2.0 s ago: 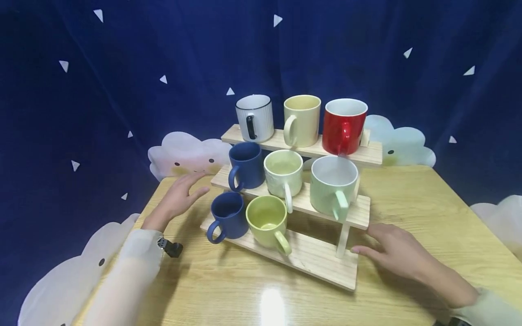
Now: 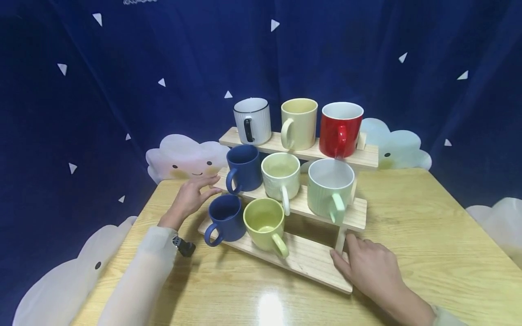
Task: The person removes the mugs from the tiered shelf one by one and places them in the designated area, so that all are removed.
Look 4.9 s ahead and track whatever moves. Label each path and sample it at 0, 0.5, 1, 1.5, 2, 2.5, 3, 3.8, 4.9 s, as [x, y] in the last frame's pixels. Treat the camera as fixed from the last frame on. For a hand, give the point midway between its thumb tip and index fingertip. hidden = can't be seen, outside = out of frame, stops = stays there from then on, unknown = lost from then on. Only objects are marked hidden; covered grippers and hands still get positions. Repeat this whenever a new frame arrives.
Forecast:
three-tier wooden shelf: [294, 204] [294, 204] [301, 199] [314, 195] [320, 190] stops
white mug with black rim and handle: [253, 121] [253, 121] [262, 121] [270, 121] stops
tall pale yellow mug: [299, 124] [299, 124] [310, 122] [318, 119] stops
left hand: [222, 184] [222, 184] [230, 187] [240, 189] [246, 192] stops
right hand: [344, 249] [343, 247] [361, 242] [376, 232] [383, 224] [383, 221] [383, 220] [383, 226] [362, 250]

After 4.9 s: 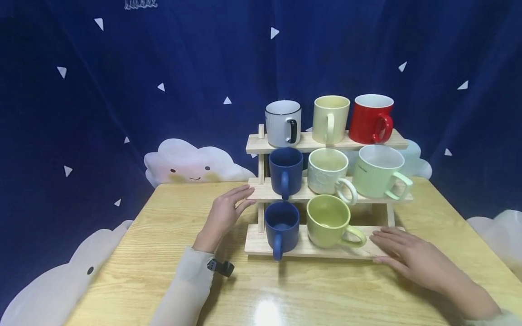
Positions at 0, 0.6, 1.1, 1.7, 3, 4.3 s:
left hand: [256, 195] [256, 194] [256, 194] [266, 168] [296, 133] [271, 129]

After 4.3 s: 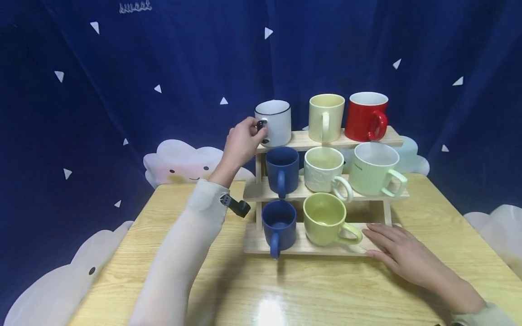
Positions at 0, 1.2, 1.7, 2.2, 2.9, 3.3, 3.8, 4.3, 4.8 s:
white mug with black rim and handle: [273, 123] [272, 124] [271, 124] [259, 121] [213, 126] [194, 146] [181, 166] [172, 182] [169, 189]
left hand: [267, 129] [262, 125] [258, 125] [245, 123] [202, 132] [184, 153] [172, 174] [165, 190] [163, 196]

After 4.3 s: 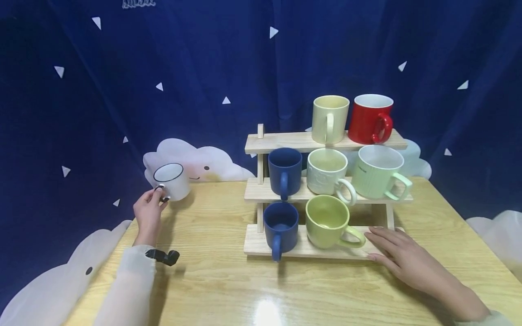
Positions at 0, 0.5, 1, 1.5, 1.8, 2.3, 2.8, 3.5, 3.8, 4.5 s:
white mug with black rim and handle: [172, 182] [170, 189] [164, 192] stops
left hand: [165, 189] [163, 195] [158, 199] [148, 199] [141, 198] [160, 181] [189, 171] [239, 154] [263, 147] [310, 130]

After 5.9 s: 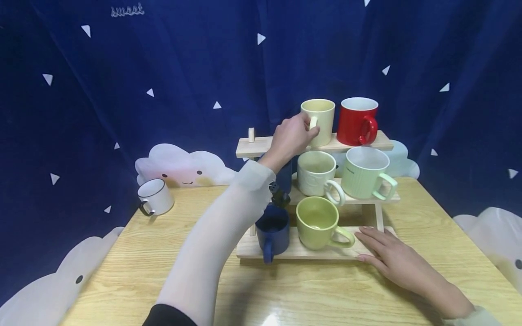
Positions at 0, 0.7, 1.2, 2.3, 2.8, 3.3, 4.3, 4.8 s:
tall pale yellow mug: [317, 122] [315, 122] [311, 123] [266, 112] [238, 115] [217, 126] [194, 161] [186, 177]
left hand: [316, 128] [308, 127] [302, 124] [255, 119] [227, 122] [207, 134] [187, 167] [182, 186]

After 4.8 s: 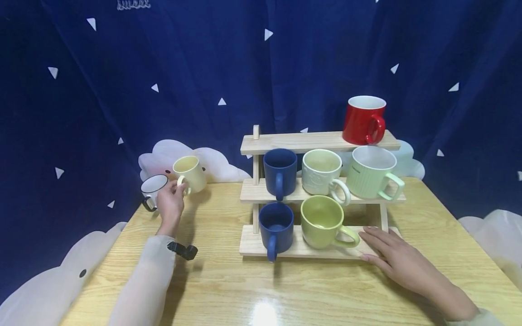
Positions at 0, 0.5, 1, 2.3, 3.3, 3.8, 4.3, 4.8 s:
tall pale yellow mug: [190, 174] [185, 184] [185, 188] stops
left hand: [186, 183] [180, 192] [180, 195] [180, 198] [178, 195] [183, 179] [204, 166] [232, 155]

